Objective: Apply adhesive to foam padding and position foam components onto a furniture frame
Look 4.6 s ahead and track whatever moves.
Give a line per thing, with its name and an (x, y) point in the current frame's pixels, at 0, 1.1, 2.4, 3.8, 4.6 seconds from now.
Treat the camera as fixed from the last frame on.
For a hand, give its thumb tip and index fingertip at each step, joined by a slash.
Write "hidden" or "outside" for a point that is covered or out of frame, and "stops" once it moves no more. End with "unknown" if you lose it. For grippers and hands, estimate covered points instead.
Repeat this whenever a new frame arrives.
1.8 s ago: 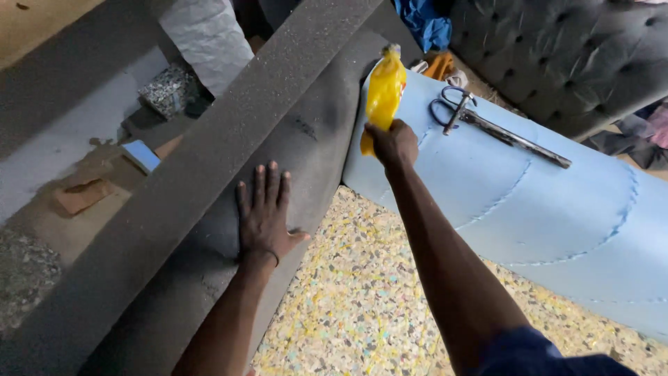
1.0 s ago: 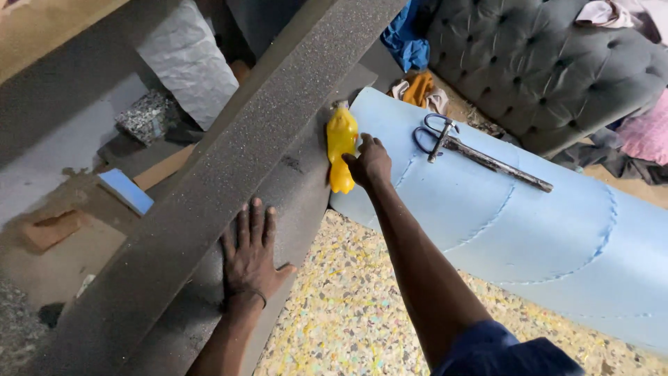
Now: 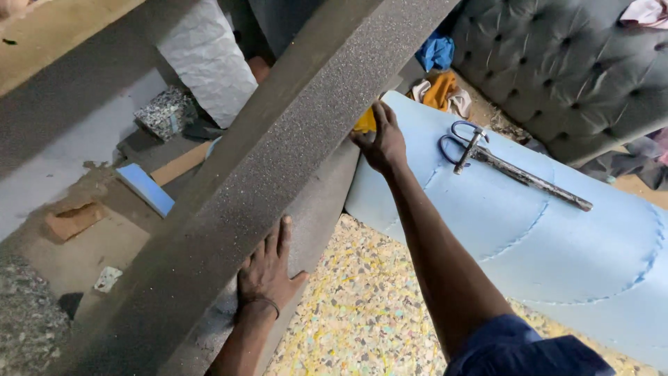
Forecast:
yellow plastic glue bottle: (365, 120) (373, 94) stops
left hand: (308, 277)/(285, 219) outside unknown

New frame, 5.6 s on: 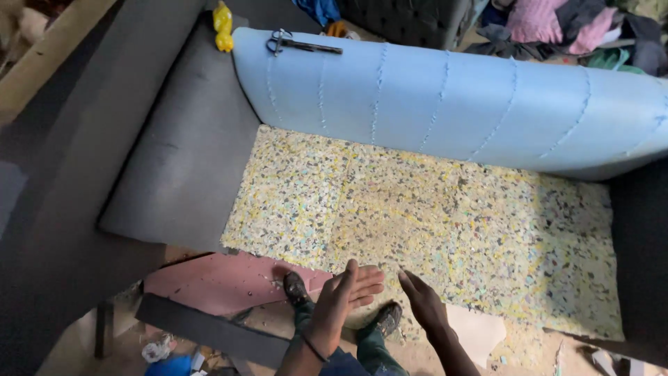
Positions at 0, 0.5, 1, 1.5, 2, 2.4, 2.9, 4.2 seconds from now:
left hand: (352, 264)/(377, 268) (302, 258)/(325, 256) (253, 253)/(278, 251) (251, 272)/(277, 272) (307, 280)/(321, 286) (351, 287)/(358, 296) (406, 280)/(409, 284) outside
right hand: (399, 274)/(402, 271) (376, 286)/(380, 283) (335, 298)/(345, 294) (328, 316)/(336, 311) (372, 312)/(378, 308) (426, 320)/(421, 328) (440, 359)/(431, 352) outside

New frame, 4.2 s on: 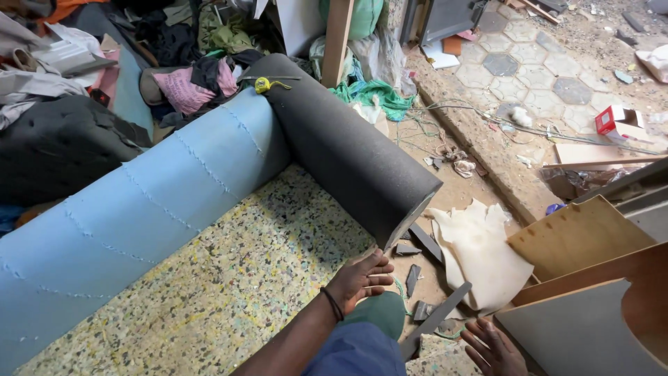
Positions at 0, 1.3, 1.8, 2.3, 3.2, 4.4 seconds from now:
left hand: (378, 252)/(388, 260) (415, 152)/(396, 180) (414, 150)/(403, 178) (405, 139)/(399, 176) (377, 124)/(385, 150) (339, 99)/(345, 120)

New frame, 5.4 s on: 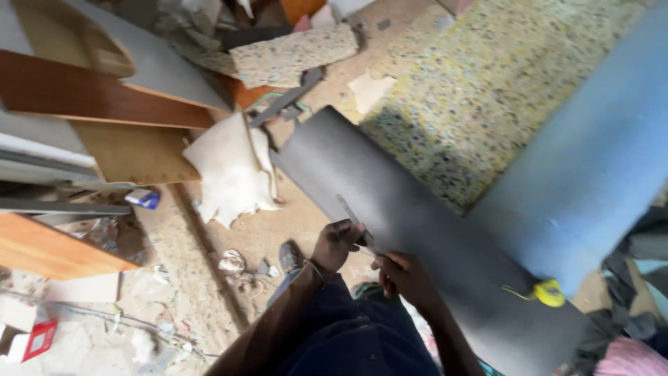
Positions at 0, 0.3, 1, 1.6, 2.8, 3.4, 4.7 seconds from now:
thin hacksaw blade: (362, 232) (240, 212) (181, 101) (272, 6) outside outside outside
left hand: (363, 226)/(362, 233) (208, 195)/(217, 205) (143, 89)/(157, 96) outside outside outside outside
right hand: (372, 258)/(374, 277) (282, 229)/(284, 237) (329, 171)/(361, 176) (356, 88)/(364, 112) outside outside outside

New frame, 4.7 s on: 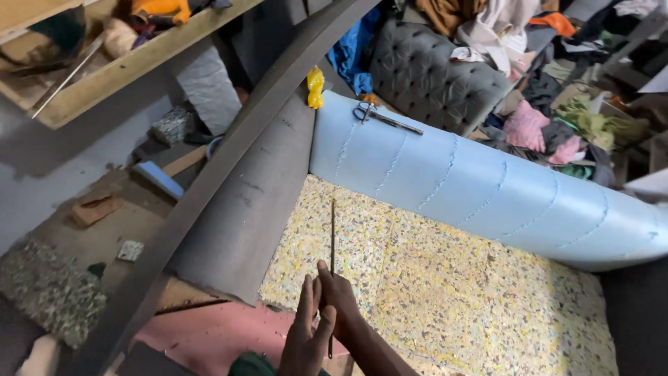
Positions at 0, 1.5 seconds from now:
thin hacksaw blade: (332, 274) (307, 204)
left hand: (332, 306)/(307, 275) (277, 247)/(275, 205)
right hand: (317, 264)/(319, 297) (282, 208)/(276, 216)

